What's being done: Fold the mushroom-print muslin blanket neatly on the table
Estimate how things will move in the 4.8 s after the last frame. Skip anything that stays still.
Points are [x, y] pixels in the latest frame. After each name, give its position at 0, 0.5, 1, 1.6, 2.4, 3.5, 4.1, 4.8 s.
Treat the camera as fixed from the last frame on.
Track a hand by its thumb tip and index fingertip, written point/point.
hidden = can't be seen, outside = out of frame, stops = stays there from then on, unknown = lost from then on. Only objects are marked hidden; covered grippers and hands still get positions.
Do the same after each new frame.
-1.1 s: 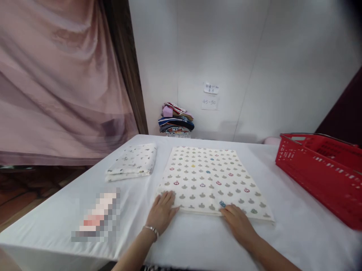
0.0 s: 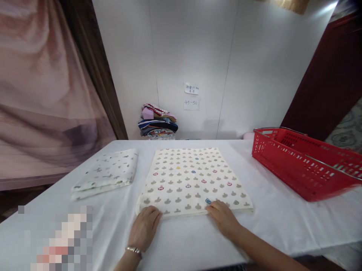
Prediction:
left hand: [161, 213]/[162, 215] [161, 214]/[161, 217] [160, 206]/[159, 214] [163, 198]/[160, 188] [160, 202]/[160, 186] [162, 207]/[159, 189] [162, 206]/[159, 188] [160, 201]/[159, 185]
right hand: [212, 211]/[208, 213] [224, 196]/[217, 189] [230, 189]/[227, 182] [197, 179]/[197, 170] [181, 158]/[184, 154] [158, 158]/[160, 153] [150, 158]/[153, 154] [175, 156]/[178, 153]

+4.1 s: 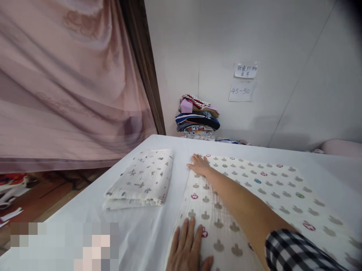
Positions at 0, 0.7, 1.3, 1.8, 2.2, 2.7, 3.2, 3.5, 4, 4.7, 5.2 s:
mushroom-print muslin blanket: [255, 212] [255, 212] [255, 212] [255, 212] [255, 212] [255, 212] [255, 212] [255, 212] [255, 212] [273, 222] [271, 219]
left hand: [204, 257]/[202, 227] [201, 248]/[202, 225] unknown
right hand: [187, 163]/[191, 157] [222, 168]/[224, 161] [251, 170]/[253, 162] [273, 171]/[276, 166] [279, 178]/[281, 172] [312, 240]/[303, 219] outside outside outside outside outside

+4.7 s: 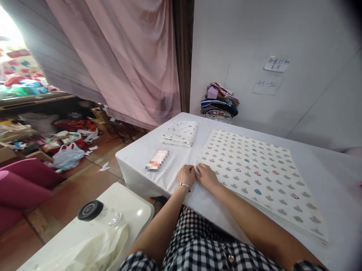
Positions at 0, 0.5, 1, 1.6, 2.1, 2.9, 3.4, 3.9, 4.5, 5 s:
right hand: [197, 173]/[196, 172] [202, 167]/[199, 167] [201, 167]/[199, 164] [198, 170]/[198, 172] [200, 168]/[197, 166] [204, 163]/[203, 164] [205, 157]/[204, 158] [206, 153]/[205, 154] [207, 152]/[206, 154] [199, 178]/[198, 170]

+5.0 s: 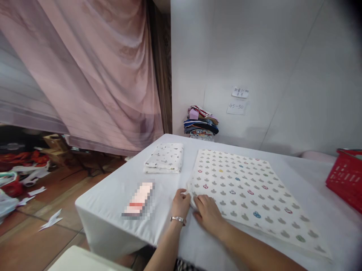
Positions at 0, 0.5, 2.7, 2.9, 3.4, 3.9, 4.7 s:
mushroom-print muslin blanket: [241, 187] [244, 189] [246, 126] [240, 164] [239, 179] stops
left hand: [187, 195]/[186, 192] [188, 186]/[188, 190] unknown
right hand: [196, 213]/[193, 203] [202, 207]/[202, 211] [332, 132]/[329, 131] [293, 188]/[290, 188] [299, 226]/[289, 222] [287, 226]/[273, 216] [275, 225]/[268, 221]

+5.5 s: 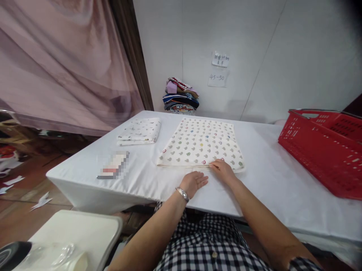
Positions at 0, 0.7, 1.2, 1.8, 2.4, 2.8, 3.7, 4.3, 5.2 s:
left hand: [201, 173]/[199, 172] [201, 167]/[200, 166] [203, 167]/[202, 164] unknown
right hand: [210, 165]/[210, 170] [212, 164]/[209, 165] [212, 163]/[209, 165] [202, 162]/[199, 162] [202, 168]/[198, 168] stops

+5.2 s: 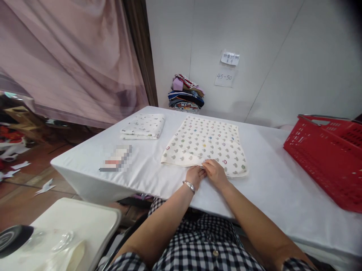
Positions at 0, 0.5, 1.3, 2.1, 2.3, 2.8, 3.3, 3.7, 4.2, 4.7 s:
left hand: [203, 166]/[201, 166] [203, 169]/[199, 169] [186, 165]/[186, 162] [167, 158]/[169, 160] [167, 157]/[170, 159] [166, 160]/[171, 162] [165, 160]/[174, 159] [167, 164]/[171, 163] [171, 162]/[174, 164] [164, 164]/[170, 165]

